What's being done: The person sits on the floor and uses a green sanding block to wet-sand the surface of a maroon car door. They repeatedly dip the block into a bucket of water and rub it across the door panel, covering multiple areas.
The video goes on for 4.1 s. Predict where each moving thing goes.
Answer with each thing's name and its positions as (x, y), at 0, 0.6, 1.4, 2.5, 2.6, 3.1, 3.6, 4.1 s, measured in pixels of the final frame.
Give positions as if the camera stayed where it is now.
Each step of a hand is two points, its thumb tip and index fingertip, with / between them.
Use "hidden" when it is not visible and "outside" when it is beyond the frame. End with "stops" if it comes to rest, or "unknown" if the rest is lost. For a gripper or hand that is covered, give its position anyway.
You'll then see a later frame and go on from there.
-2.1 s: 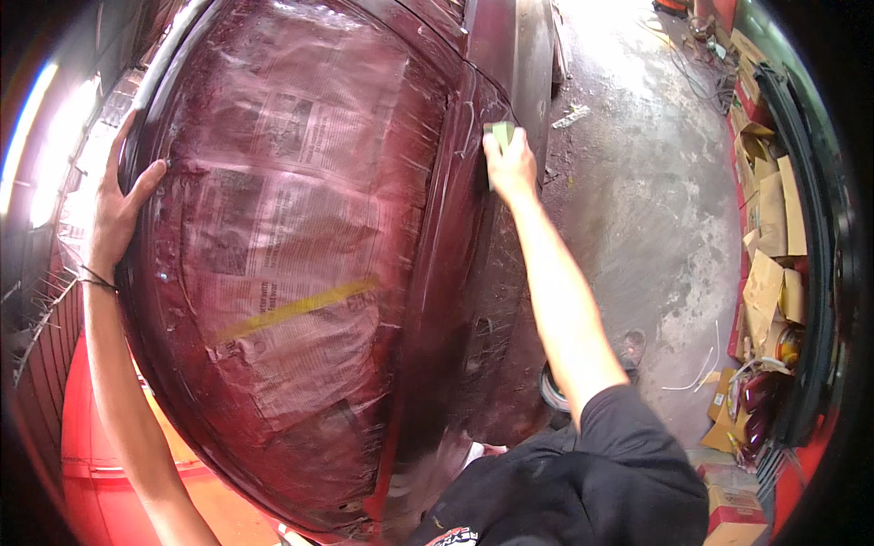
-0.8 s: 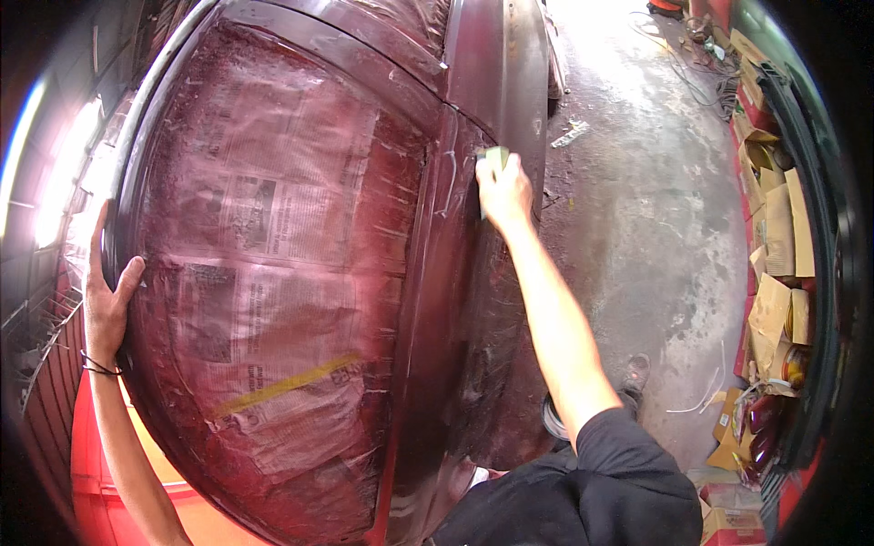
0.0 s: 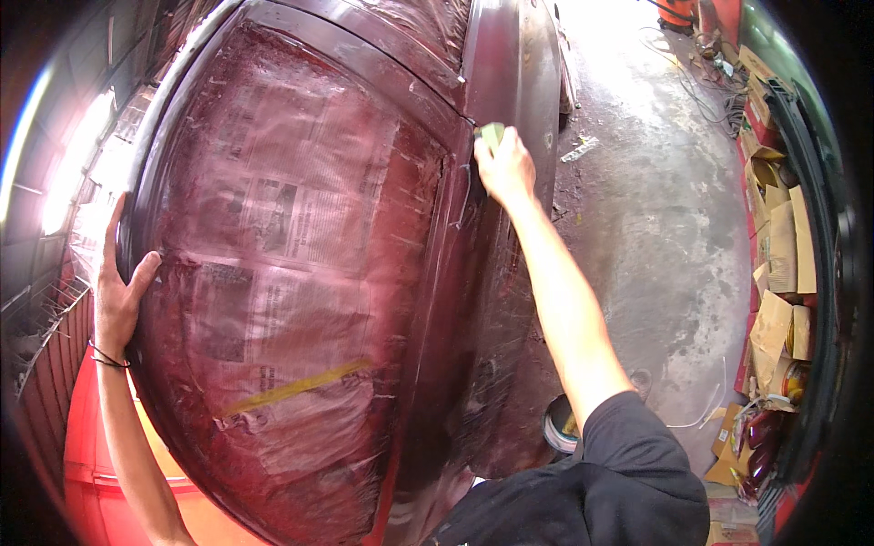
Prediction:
green sanding block: (492, 138) (472, 172) (500, 102) (497, 198) (497, 187) (509, 176) (489, 171) (452, 366)
left hand: (152, 256)/(121, 196) (159, 257)/(128, 199) (170, 242)/(133, 187) (171, 231)/(138, 167) (170, 232)/(137, 168) (173, 233)/(140, 175) (167, 244)/(129, 186) unknown
right hand: (480, 142)/(503, 137) (458, 176)/(486, 164) (493, 116)/(523, 103) (477, 216)/(512, 206) (479, 208)/(514, 198) (485, 185)/(520, 171) (471, 190)/(505, 179) (440, 366)/(462, 351)

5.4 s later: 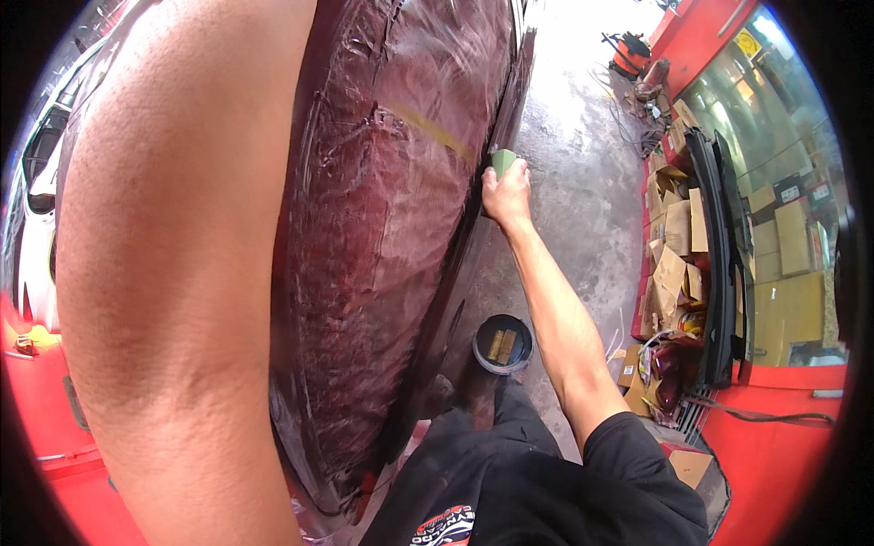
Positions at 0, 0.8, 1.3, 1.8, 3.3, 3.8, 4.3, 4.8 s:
green sanding block: (501, 164) (462, 275) (452, 301) (444, 316) (498, 128) (507, 96) (504, 75) (508, 63)
right hand: (487, 178)/(510, 170) (457, 280)/(476, 255) (450, 301)/(464, 272) (442, 309)/(454, 281) (483, 134)/(499, 132) (501, 97)/(510, 100) (499, 77)/(511, 79) (502, 64)/(516, 68)

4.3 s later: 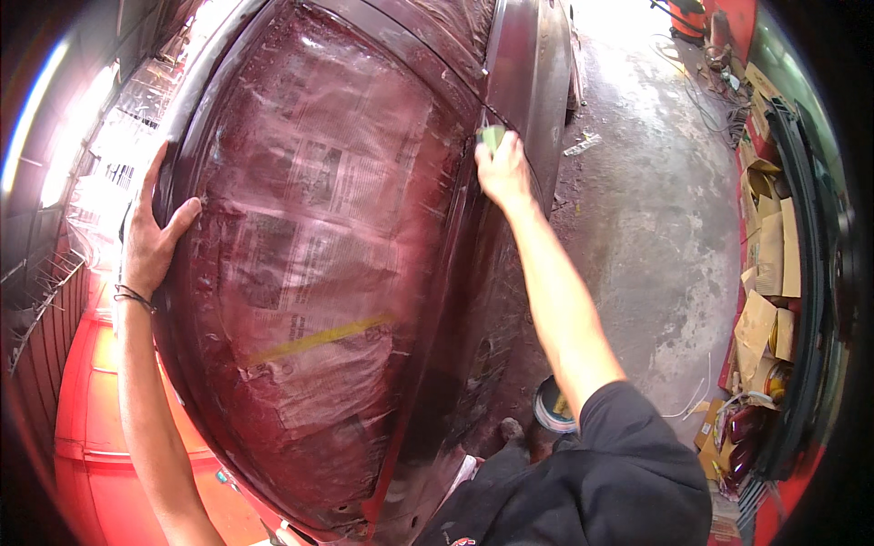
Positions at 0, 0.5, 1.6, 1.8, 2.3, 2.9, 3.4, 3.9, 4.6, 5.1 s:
green sanding block: (492, 139) (498, 117) (514, 158) (484, 273) (494, 209) (495, 115) (499, 125) (511, 205) (524, 171) (523, 179)
left hand: (197, 201)/(165, 144) (196, 202)/(165, 141) (190, 202)/(162, 143) (189, 212)/(160, 156) (184, 213)/(157, 157) (186, 207)/(157, 150) (178, 220)/(148, 162) (176, 218)/(150, 161) (172, 214)/(147, 160) (172, 211)/(147, 155)
right hand: (482, 147)/(505, 138) (487, 124)/(511, 117) (506, 161)/(524, 156) (476, 276)/(486, 260) (486, 208)/(507, 199) (490, 123)/(500, 107) (498, 135)/(501, 118) (503, 204)/(516, 195) (519, 165)/(529, 168) (516, 172)/(525, 173)

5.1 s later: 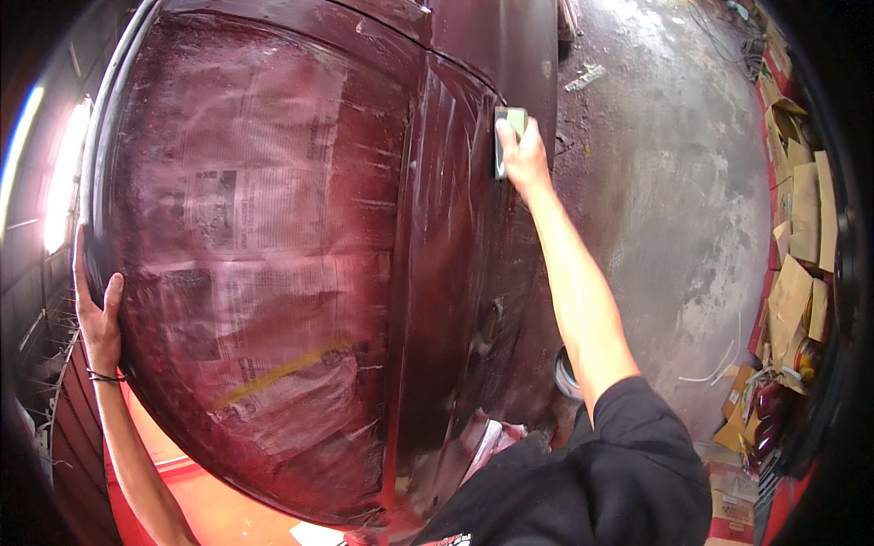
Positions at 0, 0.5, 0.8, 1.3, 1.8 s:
green sanding block: (511, 128) (490, 272) (505, 218) (513, 198) (502, 278)
left hand: (114, 272)/(81, 228) (115, 272)/(83, 233) (112, 262)/(81, 224) (106, 233)/(85, 201) (107, 231)/(100, 197)
right hand: (499, 122)/(513, 120) (481, 274)/(491, 259) (493, 216)/(505, 208) (502, 198)/(517, 193) (493, 284)/(504, 278)

